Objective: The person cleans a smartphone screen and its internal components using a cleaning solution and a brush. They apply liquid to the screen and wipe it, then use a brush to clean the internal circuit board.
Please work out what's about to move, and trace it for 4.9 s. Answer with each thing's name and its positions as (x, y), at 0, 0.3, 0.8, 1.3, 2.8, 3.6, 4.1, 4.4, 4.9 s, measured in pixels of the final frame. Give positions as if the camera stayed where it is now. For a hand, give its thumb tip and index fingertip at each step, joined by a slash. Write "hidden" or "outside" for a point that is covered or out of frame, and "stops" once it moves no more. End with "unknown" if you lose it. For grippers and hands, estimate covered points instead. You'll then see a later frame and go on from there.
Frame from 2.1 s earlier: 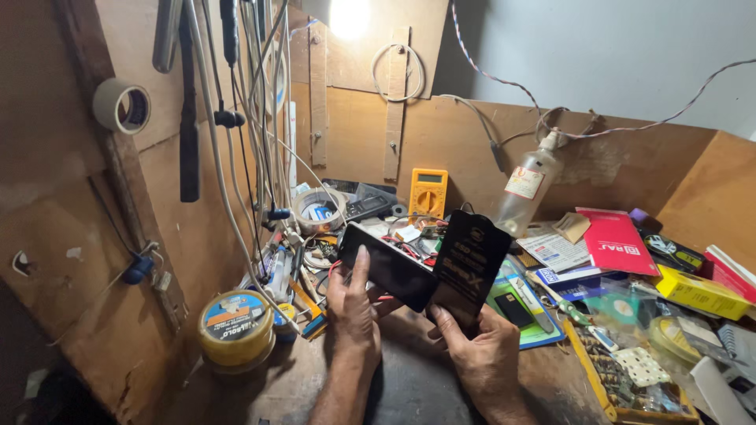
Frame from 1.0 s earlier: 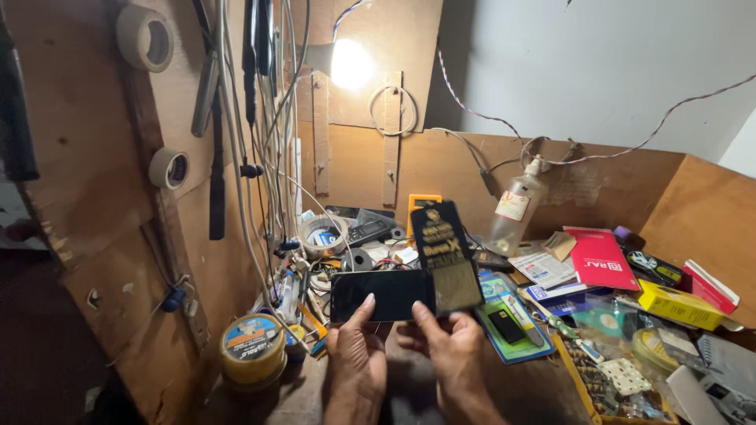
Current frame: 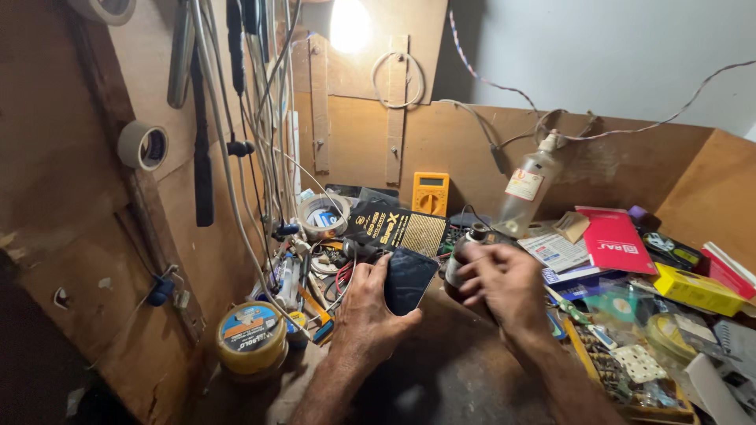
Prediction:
black and gold screen protector pack: (396, 228) (396, 228) (396, 228) (381, 217) (430, 195) (483, 224) (471, 220) (467, 223) (451, 223)
right hand: (473, 251)/(466, 258) (462, 262)/(499, 241) (452, 272)/(477, 251) (419, 218)/(445, 186) (436, 256)/(446, 260) (439, 266)/(439, 268) (446, 275)/(449, 271) (447, 279)/(454, 275) (447, 284)/(456, 271)

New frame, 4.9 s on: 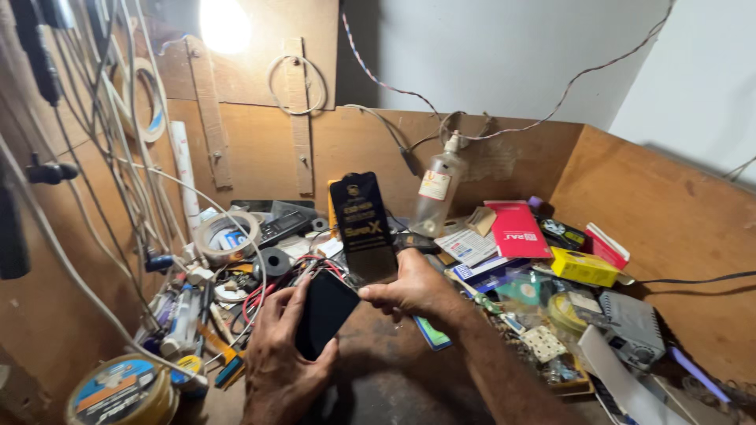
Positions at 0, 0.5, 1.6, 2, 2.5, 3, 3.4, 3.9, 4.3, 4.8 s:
black smartphone: (317, 325) (309, 317) (291, 315) (291, 315) (291, 315) (291, 315) (291, 315) (291, 315) (291, 315) (305, 305)
black and gold screen protector pack: (364, 229) (339, 228) (329, 251) stops
left hand: (331, 343)/(305, 272) (324, 330)/(281, 273) (359, 317)/(353, 282) (429, 337)/(408, 298) (415, 326)/(401, 295) (416, 324)/(414, 308) (388, 346)/(405, 323) (330, 325)/(339, 306) (309, 316)/(304, 286) (323, 319)/(286, 280)
right hand: (364, 293)/(373, 278) (363, 297)/(383, 276) (486, 286)/(492, 283) (435, 314)/(455, 284) (418, 319)/(456, 275) (422, 324)/(465, 287) (427, 313)/(460, 286) (434, 314)/(456, 296) stops

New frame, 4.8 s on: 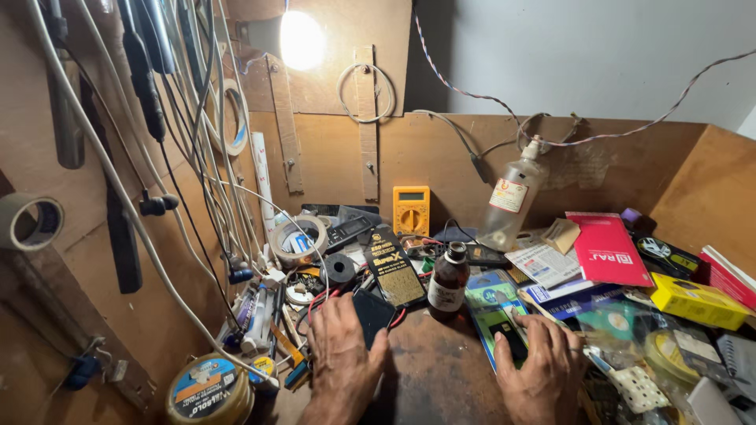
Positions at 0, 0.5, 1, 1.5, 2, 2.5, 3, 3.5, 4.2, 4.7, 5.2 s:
black smartphone: (366, 323) (370, 324) (366, 328) (362, 341) (363, 349) (367, 355) (373, 355) (376, 353) (373, 356) (372, 362) (370, 364)
black and gold screen protector pack: (392, 267) (392, 267) (392, 267) (392, 267) (392, 267) (392, 267) (392, 267) (392, 267) (392, 267) (376, 252) (422, 236)
small brown bottle with white label: (449, 282) (449, 282) (449, 282) (449, 282) (449, 282) (449, 282) (449, 282) (458, 278) (426, 275) stops
left hand: (382, 333)/(347, 291) (379, 335)/(348, 286) (381, 330)/(335, 278) (389, 315)/(328, 289) (386, 311)/(329, 294) (378, 319)/(335, 289) (355, 310)/(363, 305) (355, 310)/(359, 307) (356, 314)/(362, 306) (361, 312)/(372, 305) (360, 312)/(374, 308)
right hand: (502, 338)/(520, 321) (500, 339)/(520, 322) (499, 341)/(518, 326) (499, 344)/(517, 327) (490, 338)/(507, 317) (397, 278)/(410, 257) (454, 282)/(487, 264) (445, 289)/(473, 273) (445, 275)/(483, 260) (386, 271)/(397, 276) (408, 290)/(414, 292)

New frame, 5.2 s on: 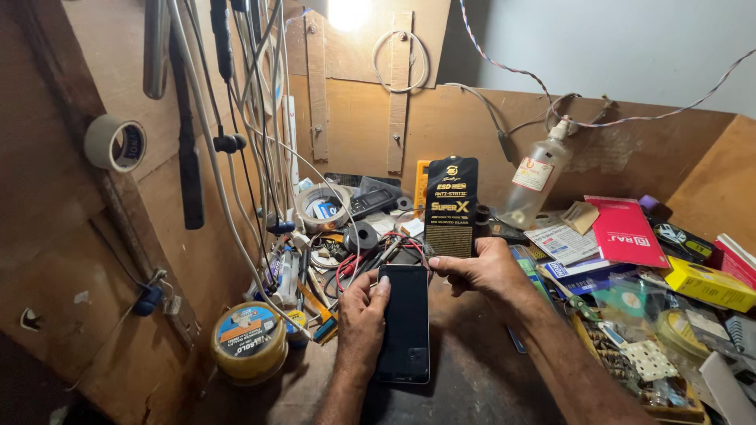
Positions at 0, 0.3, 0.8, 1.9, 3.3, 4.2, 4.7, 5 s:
black and gold screen protector pack: (450, 209) (459, 211) (470, 222) (488, 242) (491, 250) (492, 260) (491, 256) (487, 253)
right hand: (434, 261)/(439, 263) (433, 264)/(437, 265) (434, 268)/(438, 273) (436, 280)/(439, 284) (432, 281)/(434, 284) (433, 289)/(433, 292) stops

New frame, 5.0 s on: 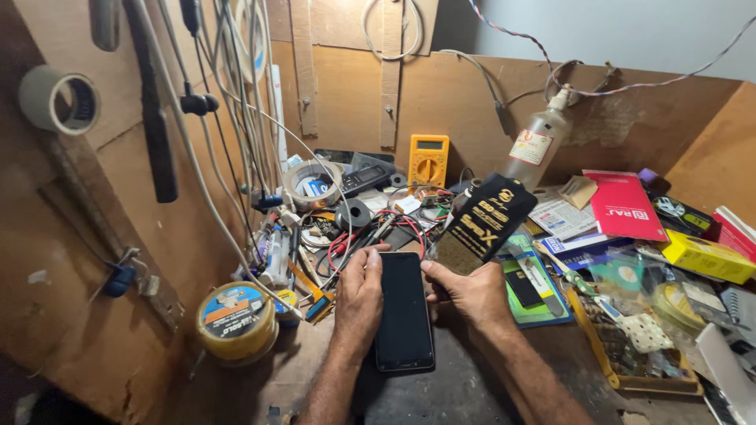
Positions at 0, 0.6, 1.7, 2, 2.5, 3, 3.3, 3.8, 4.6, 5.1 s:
black smartphone: (403, 311) (418, 308) (413, 312) stops
black and gold screen protector pack: (482, 226) (497, 224) (470, 202) (467, 205) (480, 212) (486, 221) (489, 225) (491, 230) (488, 247) (489, 254)
left hand: (373, 250)/(389, 250) (397, 234)/(414, 249) (395, 239)/(413, 258) (394, 238)/(412, 261) (386, 237)/(406, 256) stops
right hand: (425, 265)/(428, 271) (441, 262)/(445, 266) (439, 257)/(450, 265) (437, 259)/(450, 268) (435, 261)/(440, 267) (435, 267)/(441, 277) (436, 271)/(441, 276) (437, 275)/(442, 278) (436, 293)/(443, 295) (438, 301)/(443, 304)

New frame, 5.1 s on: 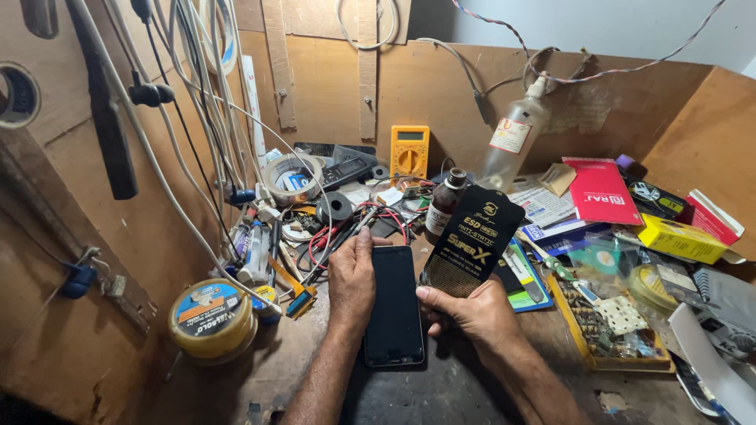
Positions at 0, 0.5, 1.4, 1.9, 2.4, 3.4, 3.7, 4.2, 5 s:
black and gold screen protector pack: (470, 243) (472, 251) (472, 255) (469, 263) (467, 270) (464, 253) (452, 247) (444, 241) (442, 218)
left hand: (363, 230)/(385, 247) (365, 231)/(385, 247) (364, 230)/(384, 247) (363, 229)/(383, 246) (362, 230)/(382, 247) (388, 236)/(386, 248) (374, 230)/(382, 244) stops
right hand: (421, 292)/(426, 294) (422, 300)/(428, 302) (422, 308)/(429, 312) (421, 316)/(431, 320) (421, 323)/(430, 329) (425, 312)/(433, 317) (422, 303)/(430, 311) (417, 295)/(424, 301) (409, 271)/(418, 282)

